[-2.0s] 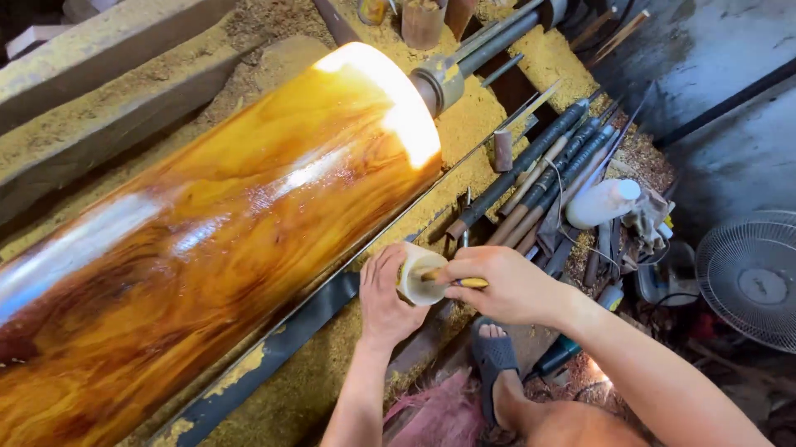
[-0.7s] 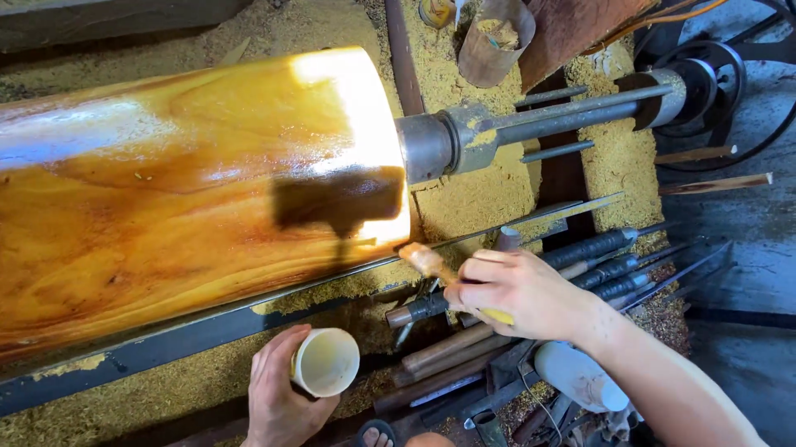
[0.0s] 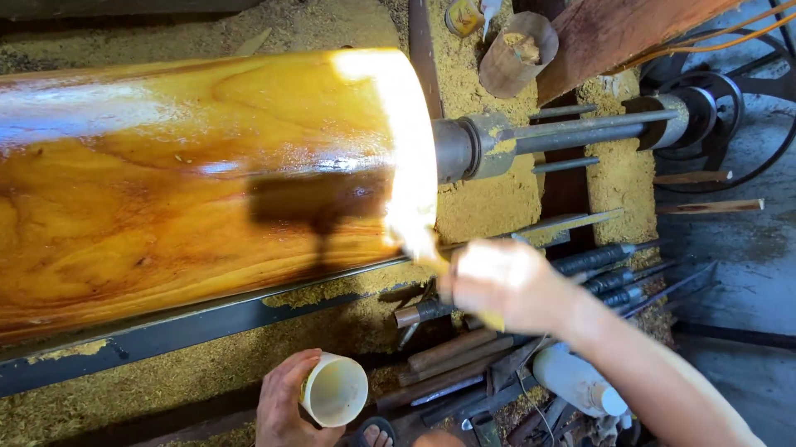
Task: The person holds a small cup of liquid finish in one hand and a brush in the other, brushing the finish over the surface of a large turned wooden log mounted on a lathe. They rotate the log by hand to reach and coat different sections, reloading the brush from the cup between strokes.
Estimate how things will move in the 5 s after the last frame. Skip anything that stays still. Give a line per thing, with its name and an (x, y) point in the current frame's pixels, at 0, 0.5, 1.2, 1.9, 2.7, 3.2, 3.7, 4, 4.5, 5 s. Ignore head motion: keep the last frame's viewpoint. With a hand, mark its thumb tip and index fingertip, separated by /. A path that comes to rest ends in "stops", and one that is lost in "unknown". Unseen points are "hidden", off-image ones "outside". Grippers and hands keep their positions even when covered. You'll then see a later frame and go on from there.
small white plastic cup: (333, 390) (324, 403) (305, 416) (296, 418) (277, 419) (260, 416) (284, 346) (325, 336) (294, 283) (221, 377)
yellow-handled paintbrush: (435, 262) (399, 5) (225, 230) (232, 299) (273, 169) (227, 75) (324, 393) (367, 363) (379, 219) (404, 42)
left hand: (344, 409)/(316, 359) (333, 419)/(306, 372) (310, 429)/(292, 386) (305, 434)/(289, 389) (287, 435)/(265, 389) (275, 430)/(243, 385) (308, 356)/(260, 316) (334, 345)/(303, 308) (304, 306)/(259, 259) (241, 395)/(189, 355)
right hand: (448, 295)/(459, 291) (396, 21)/(392, 9) (185, 266)/(188, 256) (241, 341)/(227, 334) (275, 168)/(281, 164) (218, 95)/(230, 95) (318, 433)/(317, 413) (345, 389)/(352, 371) (418, 196)/(417, 195) (356, 35)/(366, 42)

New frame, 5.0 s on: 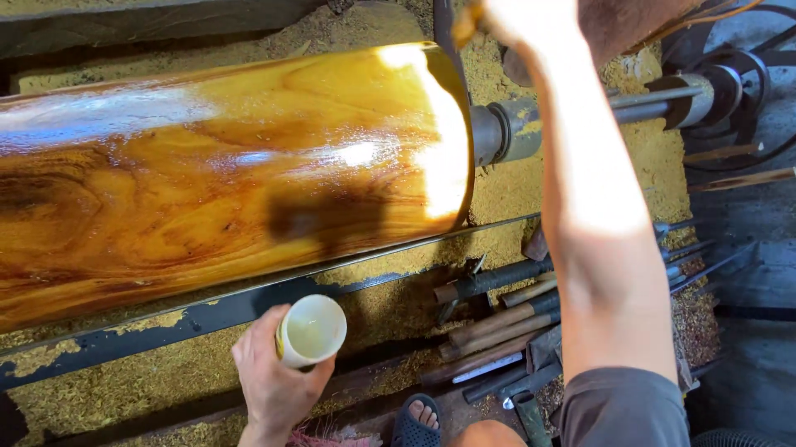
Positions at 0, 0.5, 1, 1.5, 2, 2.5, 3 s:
small white plastic cup: (312, 330) (314, 347) (327, 350) (340, 346) (253, 340) outside (113, 365)
yellow-handled paintbrush: (468, 22) (442, 26) (310, 40) (312, 68) (459, 143) (412, 237) (157, 357)
left hand: (328, 349)/(286, 309) (329, 366)/(287, 324) (340, 372)/(303, 326) (352, 363)/(319, 317) (269, 357)/(240, 306) (34, 351)/outside (141, 383)/(89, 341)
right hand: (426, 18)/(433, 25) outside/(431, 13) outside/(316, 9) (283, 76)/(297, 66) (444, 126)/(456, 141) (415, 241)/(414, 245) (156, 401)/(151, 385)

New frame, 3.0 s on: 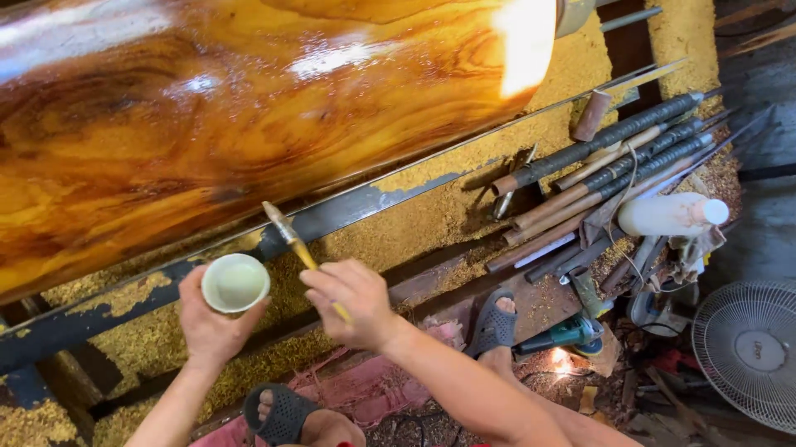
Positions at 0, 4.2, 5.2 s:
small white plastic cup: (235, 283) (459, 294) (495, 147)
yellow-handled paintbrush: (302, 253) (446, 289) (477, 127)
large turned wooden log: (261, 112) (255, 118) (298, 144)
left hand: (264, 297)/(208, 264) (480, 280)/(432, 277) (526, 152)/(497, 119)
right hand: (310, 293)/(305, 278) outside (550, 24)/(536, 9)

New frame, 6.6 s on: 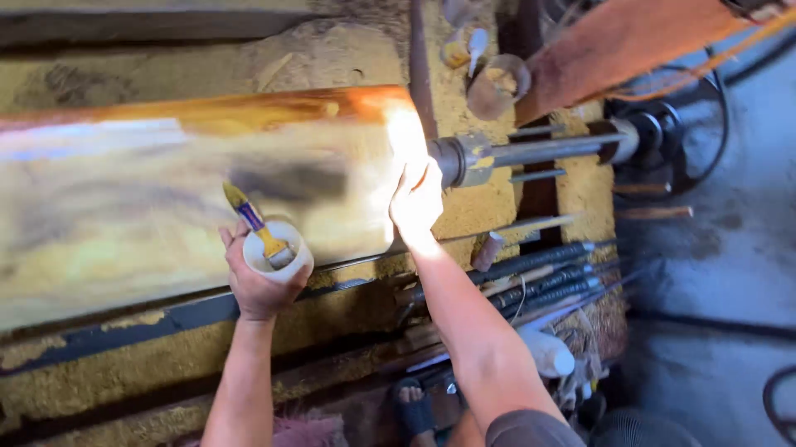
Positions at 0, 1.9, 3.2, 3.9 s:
small white plastic cup: (275, 252) (340, 106) (327, 170) (323, 135)
yellow-handled paintbrush: (257, 227) (328, 69) (303, 141) hidden
large turned wooden log: (209, 205) (274, 151) (304, 184) (344, 178)
long turning chisel with black-wrapped handle: (516, 271) (516, 271) (530, 285) (499, 361)
left hand: (311, 256)/(250, 226) (374, 131)/(314, 92) (357, 173)/(313, 138) (323, 146)/(302, 140)
right hand: (413, 160)/(424, 151) (411, 193)/(416, 185) (463, 297)/(469, 301) (419, 436)/(430, 436)

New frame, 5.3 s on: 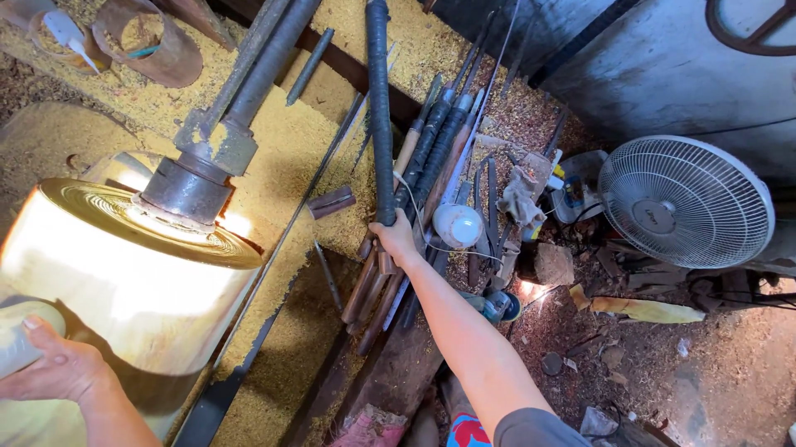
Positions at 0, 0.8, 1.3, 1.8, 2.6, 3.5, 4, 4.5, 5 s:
small white plastic cup: (22, 335) (26, 380) (49, 375) (80, 375) (110, 370) (203, 426) (216, 436) (232, 432) outside
yellow-handled paintbrush: hidden outside (19, 385) (42, 401) (81, 377) (170, 431) (180, 444) (194, 437) outside
large turned wooden log: (112, 317) (103, 330) (112, 319) (107, 321) (62, 394) stops
long turning chisel with black-wrapped handle: (381, 118) (377, 115) (370, 103) (364, 106) (352, 107) (357, 120) (359, 113) (359, 123) (341, 171)
left hand: (44, 330)/(6, 349) (77, 342)/outside (102, 343)/(22, 389) (131, 340)/(55, 382) (154, 332)/(57, 390) (239, 398)/(175, 434) (251, 408)/(194, 433) (264, 408)/(210, 424) outside
right hand: (369, 224)/(381, 215) (382, 210)/(394, 208) (379, 224)/(401, 188) (390, 221)/(398, 178) (392, 209)/(399, 170) (408, 212)/(404, 178) (406, 212)/(411, 171) (400, 219)/(411, 176) (326, 404)/(311, 360)

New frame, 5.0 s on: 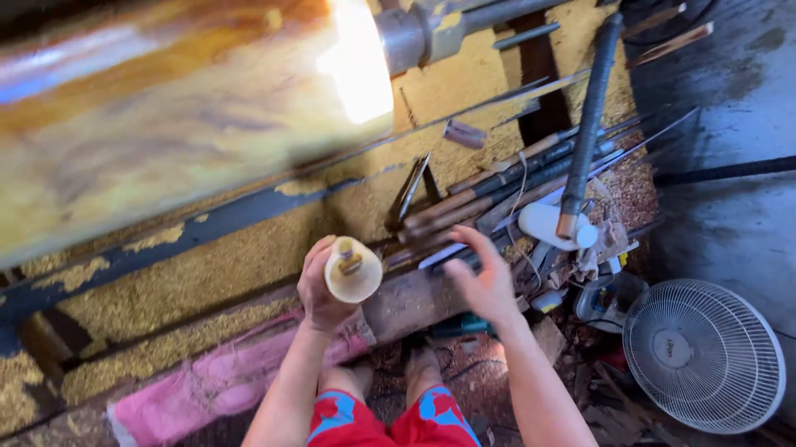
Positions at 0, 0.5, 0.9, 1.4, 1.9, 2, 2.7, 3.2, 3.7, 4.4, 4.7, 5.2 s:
small white plastic cup: (352, 271) (276, 335) (218, 288) (130, 167) (41, 170) (15, 162) (12, 218) (27, 238) (46, 259) (54, 270) (74, 267) (131, 250)
yellow-handled paintbrush: (348, 257) (272, 374) (234, 308) (281, 70) (138, 120) (184, 88) (287, 122) (157, 170) (300, 153) (259, 152) (267, 134) (401, 59)
left hand: (366, 276)/(323, 249) (298, 339)/(251, 319) (244, 300)/(176, 270) (158, 181)/(89, 153) (95, 185)/(2, 164) (76, 179)/outside (67, 238)/outside (85, 254)/(3, 216) (93, 277)/(20, 244) (106, 285)/(26, 243) (120, 278)/(51, 238) (183, 276)/(142, 229)
right hand: (449, 269)/(463, 231) (279, 386)/(275, 374) (229, 311)/(227, 301) (305, 73)/(306, 66) (154, 139)/(150, 130) (208, 102)/(202, 92) (307, 136)/(302, 129) (186, 194)/(164, 181) (306, 177)/(302, 175) (277, 188)/(263, 182) (296, 147)/(288, 142) (421, 78)/(420, 80)

